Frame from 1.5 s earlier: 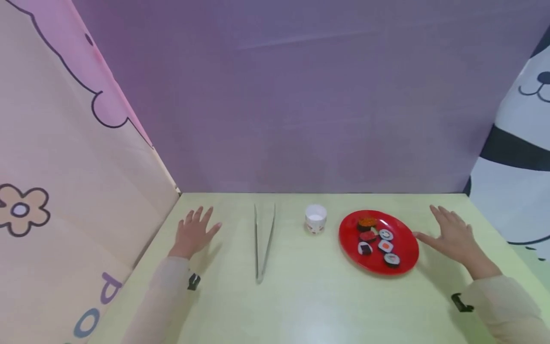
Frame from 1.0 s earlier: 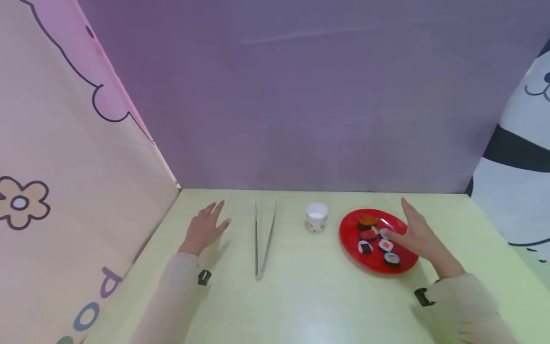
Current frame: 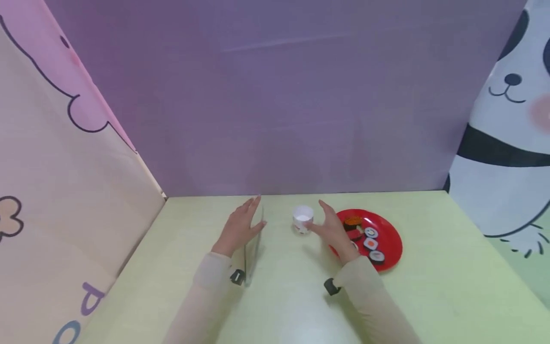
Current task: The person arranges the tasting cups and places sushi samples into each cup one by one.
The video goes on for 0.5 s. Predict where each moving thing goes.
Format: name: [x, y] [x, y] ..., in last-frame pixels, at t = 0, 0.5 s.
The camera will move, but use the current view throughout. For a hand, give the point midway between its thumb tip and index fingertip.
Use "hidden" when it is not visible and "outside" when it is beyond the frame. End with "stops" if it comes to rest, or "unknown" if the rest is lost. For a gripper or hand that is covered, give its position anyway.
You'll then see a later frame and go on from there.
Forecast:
left hand: [264, 208] [289, 210]

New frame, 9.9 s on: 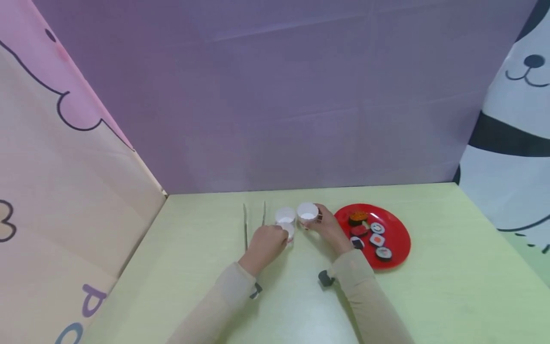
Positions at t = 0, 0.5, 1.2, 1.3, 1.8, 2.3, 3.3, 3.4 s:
white paper tasting cup: [287, 231] [286, 235] [287, 236] [287, 242] [287, 242] [287, 242] hidden hidden
left hand: [287, 240] [285, 245] [290, 243] [291, 241] [301, 226] [308, 220] stops

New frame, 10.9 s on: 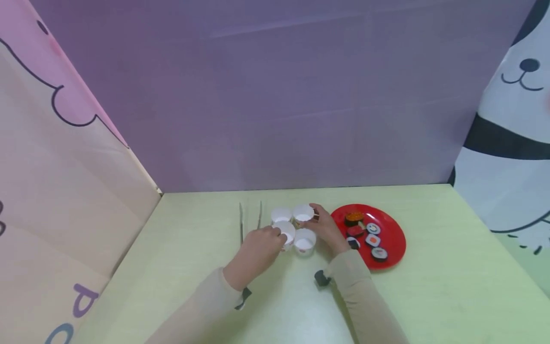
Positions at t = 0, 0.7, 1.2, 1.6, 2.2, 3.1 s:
white paper tasting cup: [284, 234] [280, 255] [281, 261] [281, 261] [276, 263] [276, 263]
left hand: [282, 244] [279, 263] [280, 269] [283, 266] [292, 234] [302, 221]

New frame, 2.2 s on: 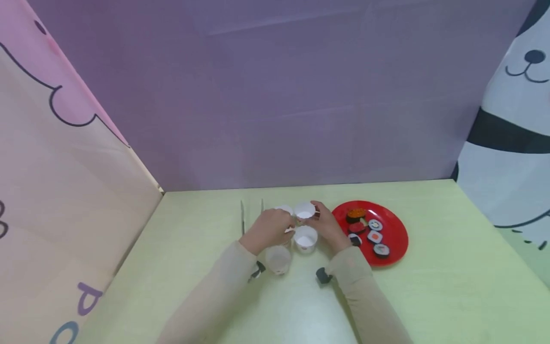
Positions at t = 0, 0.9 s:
left hand: [294, 231] [303, 218]

